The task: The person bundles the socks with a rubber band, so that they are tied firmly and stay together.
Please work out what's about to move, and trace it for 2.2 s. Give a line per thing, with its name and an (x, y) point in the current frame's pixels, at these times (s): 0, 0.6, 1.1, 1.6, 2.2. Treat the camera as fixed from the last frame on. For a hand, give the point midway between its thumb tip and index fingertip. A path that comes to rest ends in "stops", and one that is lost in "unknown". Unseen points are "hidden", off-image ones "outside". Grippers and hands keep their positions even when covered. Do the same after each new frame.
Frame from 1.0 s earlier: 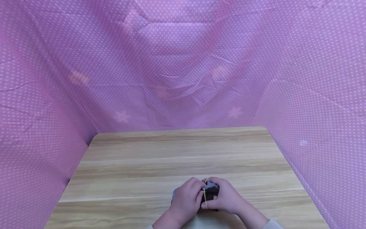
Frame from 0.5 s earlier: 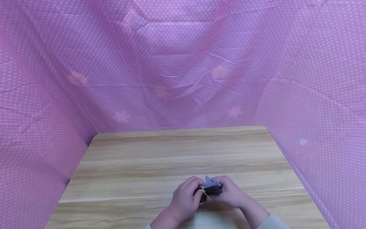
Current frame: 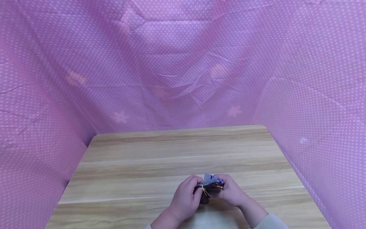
stack of gray and dark socks: (205, 189) (203, 182) (201, 187) (205, 195) (203, 194)
yellow rubber band: (204, 190) (202, 183) hidden hidden (219, 190)
left hand: (200, 185) (197, 179) (211, 198) (201, 191) (196, 196)
right hand: (205, 190) (209, 182) (207, 179) (215, 186) (217, 180)

